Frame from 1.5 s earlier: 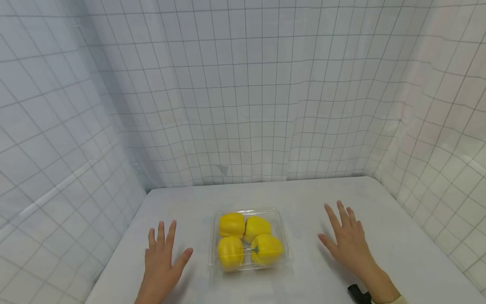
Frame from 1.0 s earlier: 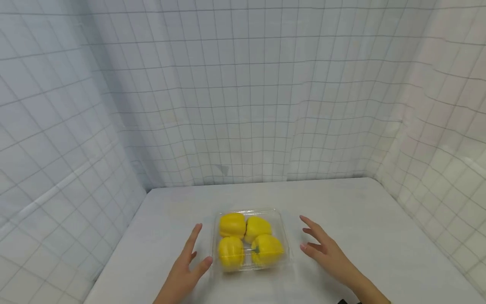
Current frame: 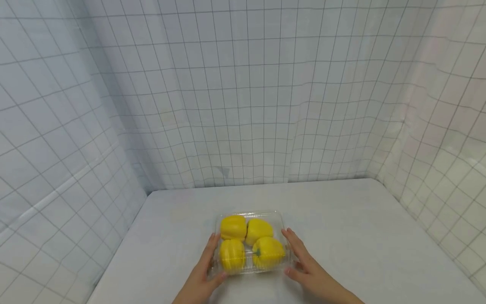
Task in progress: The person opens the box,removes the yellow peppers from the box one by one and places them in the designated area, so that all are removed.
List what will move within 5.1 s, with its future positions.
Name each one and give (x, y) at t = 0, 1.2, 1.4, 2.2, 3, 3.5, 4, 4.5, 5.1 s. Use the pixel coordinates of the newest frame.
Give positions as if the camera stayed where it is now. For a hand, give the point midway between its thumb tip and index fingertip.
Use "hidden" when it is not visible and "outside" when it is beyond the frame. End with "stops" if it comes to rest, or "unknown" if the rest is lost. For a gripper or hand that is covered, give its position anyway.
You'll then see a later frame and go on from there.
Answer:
clear plastic clamshell box: (251, 243) (251, 243) (251, 243) (251, 242) (251, 238) (250, 233) stops
left hand: (217, 251) (212, 252) (212, 248) (206, 243) (202, 219) (204, 210) (208, 212) stops
right hand: (276, 247) (277, 247) (277, 245) (277, 236) (277, 212) (276, 198) (272, 202) (270, 205) (270, 206)

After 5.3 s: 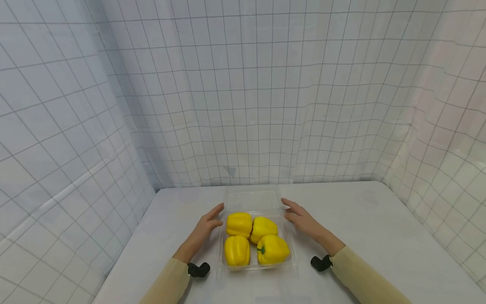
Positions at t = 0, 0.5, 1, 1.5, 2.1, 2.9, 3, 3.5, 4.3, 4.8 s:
left hand: (215, 212) (212, 216) (208, 220) (213, 235) (217, 237) stops
right hand: (276, 206) (279, 205) (274, 213) (260, 238) (257, 249) (256, 251) (256, 251) (257, 250) (258, 243) (260, 240)

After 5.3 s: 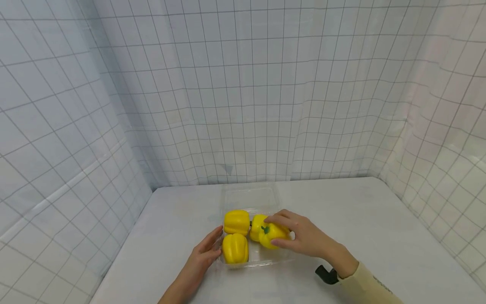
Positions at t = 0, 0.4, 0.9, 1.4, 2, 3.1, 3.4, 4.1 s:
yellow bell pepper: (275, 236) (275, 236) (275, 236) (275, 236) (275, 236) (302, 217) stops
right hand: (261, 232) (264, 228) (270, 223) (279, 217) (287, 211) (293, 216) stops

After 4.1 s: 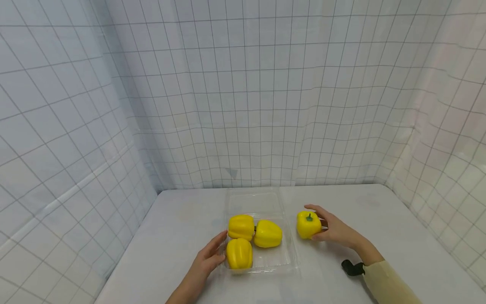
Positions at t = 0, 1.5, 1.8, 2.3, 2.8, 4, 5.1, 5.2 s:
right hand: (299, 221) (298, 213) (294, 216) (288, 219) (281, 220) (255, 233) stops

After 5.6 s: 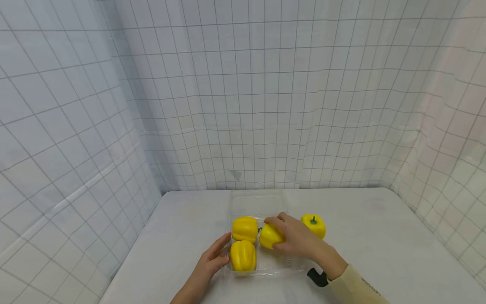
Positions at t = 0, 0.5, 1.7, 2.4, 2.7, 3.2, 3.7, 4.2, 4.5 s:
yellow bell pepper: (273, 236) (274, 235) (281, 234) (290, 237) (295, 238) (305, 241) (313, 244) (317, 249) (319, 252)
right hand: (261, 234) (262, 233) (270, 234) (279, 236) (285, 237) (296, 241) (307, 244) (311, 248) (310, 251)

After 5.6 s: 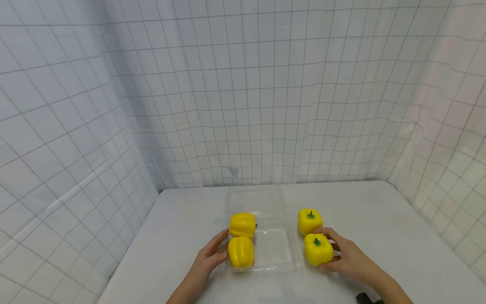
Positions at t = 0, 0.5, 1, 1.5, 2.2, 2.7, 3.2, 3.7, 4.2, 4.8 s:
right hand: (308, 249) (308, 248) (309, 248) (312, 246) (319, 238) (312, 228) (296, 219) (277, 218) (258, 221) (246, 221)

